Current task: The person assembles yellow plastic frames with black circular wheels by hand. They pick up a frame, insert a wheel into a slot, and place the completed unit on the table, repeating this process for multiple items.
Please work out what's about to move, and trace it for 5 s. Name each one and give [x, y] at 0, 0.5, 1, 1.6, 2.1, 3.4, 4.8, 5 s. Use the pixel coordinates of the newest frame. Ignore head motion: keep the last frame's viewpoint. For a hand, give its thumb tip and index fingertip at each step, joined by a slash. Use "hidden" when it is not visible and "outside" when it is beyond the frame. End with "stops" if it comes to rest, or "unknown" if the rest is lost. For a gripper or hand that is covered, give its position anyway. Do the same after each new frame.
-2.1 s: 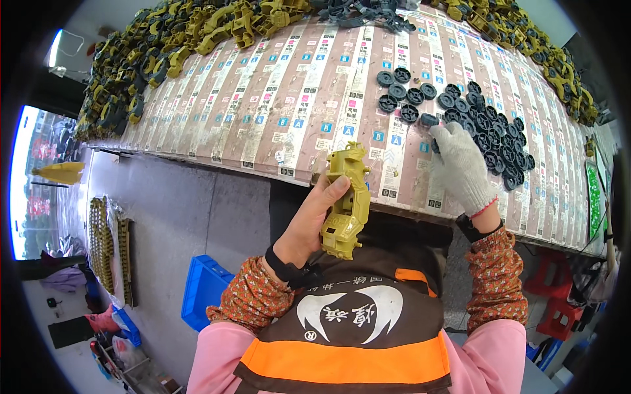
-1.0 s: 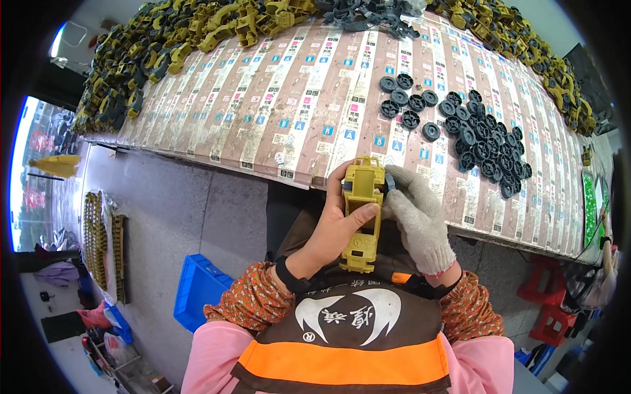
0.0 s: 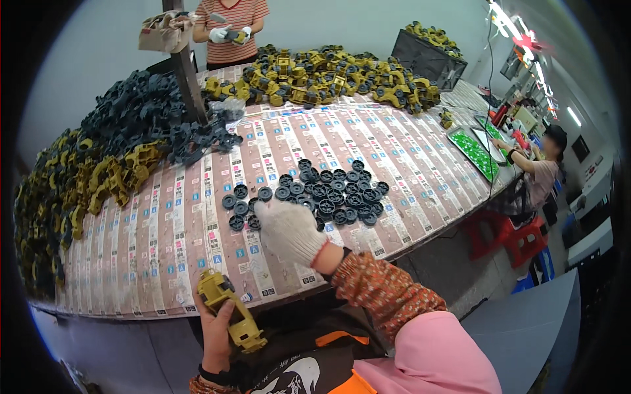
yellow plastic frame: [231, 311] [236, 318] [225, 314] [216, 306] [214, 274] hidden hidden hidden
yellow plastic frame: hidden hidden hidden hidden hidden [92, 197] [93, 199] [95, 212]
black wheel: [276, 223] [276, 227] [261, 309] [256, 314] hidden hidden hidden hidden
left hand: [233, 303]/[207, 278] [232, 305]/[221, 288] [208, 296]/[212, 287] [224, 299]/[174, 283] [224, 272]/[178, 253] [116, 184]/[110, 182] [111, 200]/[100, 188] [121, 214]/[122, 201]
right hand: [269, 234]/[268, 225] [272, 231]/[266, 217] [270, 315]/[253, 297] [270, 326]/[249, 302] [244, 317]/[233, 279] [153, 156]/[140, 136] [115, 175]/[105, 164] [120, 187]/[107, 179]

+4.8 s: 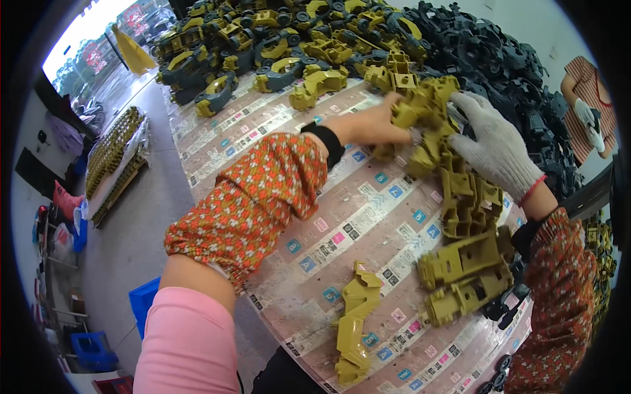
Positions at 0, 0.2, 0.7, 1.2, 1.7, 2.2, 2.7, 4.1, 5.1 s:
yellow plastic frame: hidden hidden hidden hidden hidden [321, 69] [331, 50] [407, 168] outside
yellow plastic frame: [409, 123] [415, 171] [376, 293] stops
yellow plastic frame: [431, 148] [447, 155] [397, 192] [389, 187] [386, 211] stops
yellow plastic frame: [396, 74] [396, 74] [411, 93] [401, 91] [449, 132] [449, 132] [449, 132] [449, 132] hidden
yellow plastic frame: [317, 86] [317, 86] [317, 86] [317, 86] [324, 72] [397, 154] [397, 154] [397, 154] hidden
left hand: [405, 140]/[394, 98] [422, 204]/[417, 162] [412, 82]/[404, 58] [396, 105]/[387, 73] [341, 87]/[341, 64] [388, 89]/[383, 90] [348, 91]/[352, 76] [395, 181]/[373, 136] outside
right hand: [459, 137]/[456, 100] [452, 163]/[437, 117] [439, 247]/[426, 222] [433, 252]/[426, 225] [440, 268]/[430, 249] [446, 274]/[436, 253] [441, 276]/[435, 255] outside [486, 385]/[494, 379]

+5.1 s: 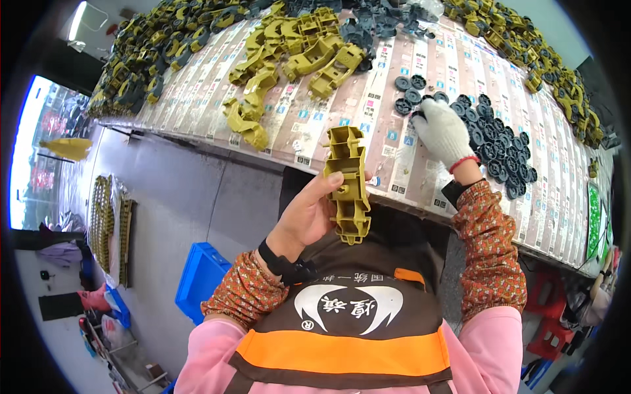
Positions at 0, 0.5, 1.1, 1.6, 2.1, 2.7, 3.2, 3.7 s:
yellow plastic frame: [347, 184] [341, 202] [361, 173] [335, 180] [341, 213] [342, 213] [356, 217] [335, 194]
black wheel: [417, 117] [381, 173] [389, 169] [360, 196] [373, 181] [367, 189] [360, 178] [352, 167]
left hand: [332, 171]/[357, 167] [332, 182]/[353, 181] [353, 192]/[371, 167] [333, 175]/[330, 164] [343, 204]/[343, 177] [355, 208]/[339, 179] [367, 225]/[347, 184] [343, 182]/[335, 161]
right hand: [418, 117]/[427, 113] [384, 175]/[384, 159] [393, 171]/[389, 167] [362, 202]/[361, 188] [374, 186]/[371, 172] [372, 204]/[372, 181] [379, 215]/[376, 195] [406, 110]/[402, 102]

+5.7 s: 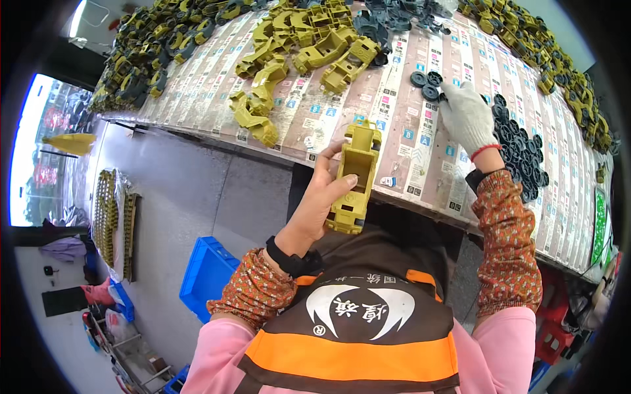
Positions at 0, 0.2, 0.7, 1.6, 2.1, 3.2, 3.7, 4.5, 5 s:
yellow plastic frame: [355, 177] [356, 183] [367, 227] [353, 219] [362, 222] [345, 186] [345, 175] [360, 172] [524, 34]
black wheel: [444, 98] [447, 107] [392, 178] [402, 180] [390, 186] [353, 140] [348, 126] [364, 121] hidden
black wheel: [430, 93] [430, 93] [430, 93] [430, 93] [430, 93] [428, 92] [378, 196] hidden hidden
left hand: [353, 177]/[342, 143] [351, 188]/[346, 152] [373, 216]/[382, 183] [356, 188]/[354, 161] [378, 209]/[358, 166] [342, 151]/[326, 126] [336, 140]/[322, 115] [382, 172]/[323, 124] [329, 124]/[327, 106]
right hand: [448, 100]/[450, 93] [448, 108]/[452, 95] [396, 177]/[395, 168] [401, 187]/[398, 169] [392, 201]/[390, 176] [425, 94]/[432, 86] [387, 201]/[373, 181] [366, 231]/[382, 172] [531, 51]/[527, 56]

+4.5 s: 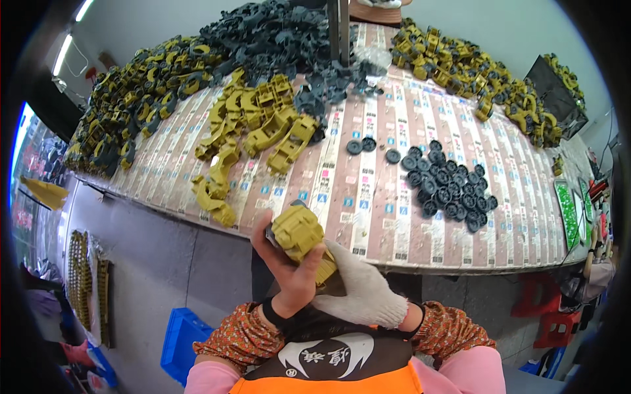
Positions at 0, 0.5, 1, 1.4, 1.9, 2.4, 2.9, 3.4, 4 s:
yellow plastic frame: [305, 244] [451, 74] hidden hidden hidden hidden hidden hidden hidden
yellow plastic frame: [293, 144] [293, 144] [298, 133] [307, 160] [301, 224] [311, 259] [321, 263] [302, 250] [293, 240]
black wheel: [368, 145] [368, 145] [368, 145] [368, 143] [368, 175] [334, 218] [322, 218] [312, 218] [292, 200]
black wheel: [354, 148] [354, 148] [354, 148] [354, 148] [354, 148] [354, 148] [354, 148] [353, 147] [326, 252]
left hand: [322, 243]/[269, 208] [277, 204]/[275, 187] [301, 145]/[286, 129] [302, 164]/[294, 154] [303, 205]/[313, 198] [318, 245]/[314, 228] [332, 261]/[315, 233] [310, 234]/[307, 222] [284, 218]/[300, 217]
right hand: [318, 292]/[326, 240] [459, 89]/[457, 95] [431, 159]/[427, 151] [375, 141]/[373, 134] [367, 180]/[367, 164] [335, 229]/[331, 210] [341, 249]/[337, 230] [356, 145]/[360, 137] [332, 259]/[323, 241]

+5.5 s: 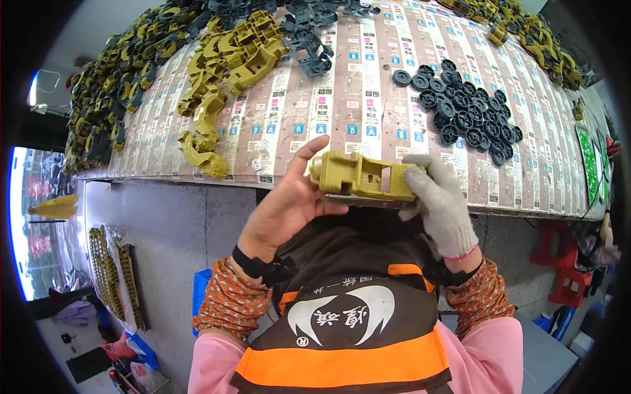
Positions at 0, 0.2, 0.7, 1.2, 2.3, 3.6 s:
yellow plastic frame: [365, 177] [362, 174] [343, 195] [353, 210] [376, 219] [332, 187]
black wheel: [449, 135] [449, 135] [446, 140] [383, 178] hidden [334, 151]
black wheel: hidden hidden hidden [448, 132] [448, 132] [374, 213]
left hand: [323, 180]/[328, 142] [338, 160]/[333, 132] [341, 165]/[343, 149] [361, 191]/[347, 158] [390, 225]/[374, 172] [329, 165]/[311, 142]
right hand: [405, 176]/[397, 168] [420, 174]/[414, 164] [442, 148]/[447, 140] [384, 190]/[384, 164] [407, 200]/[400, 191] [376, 222]/[369, 197]

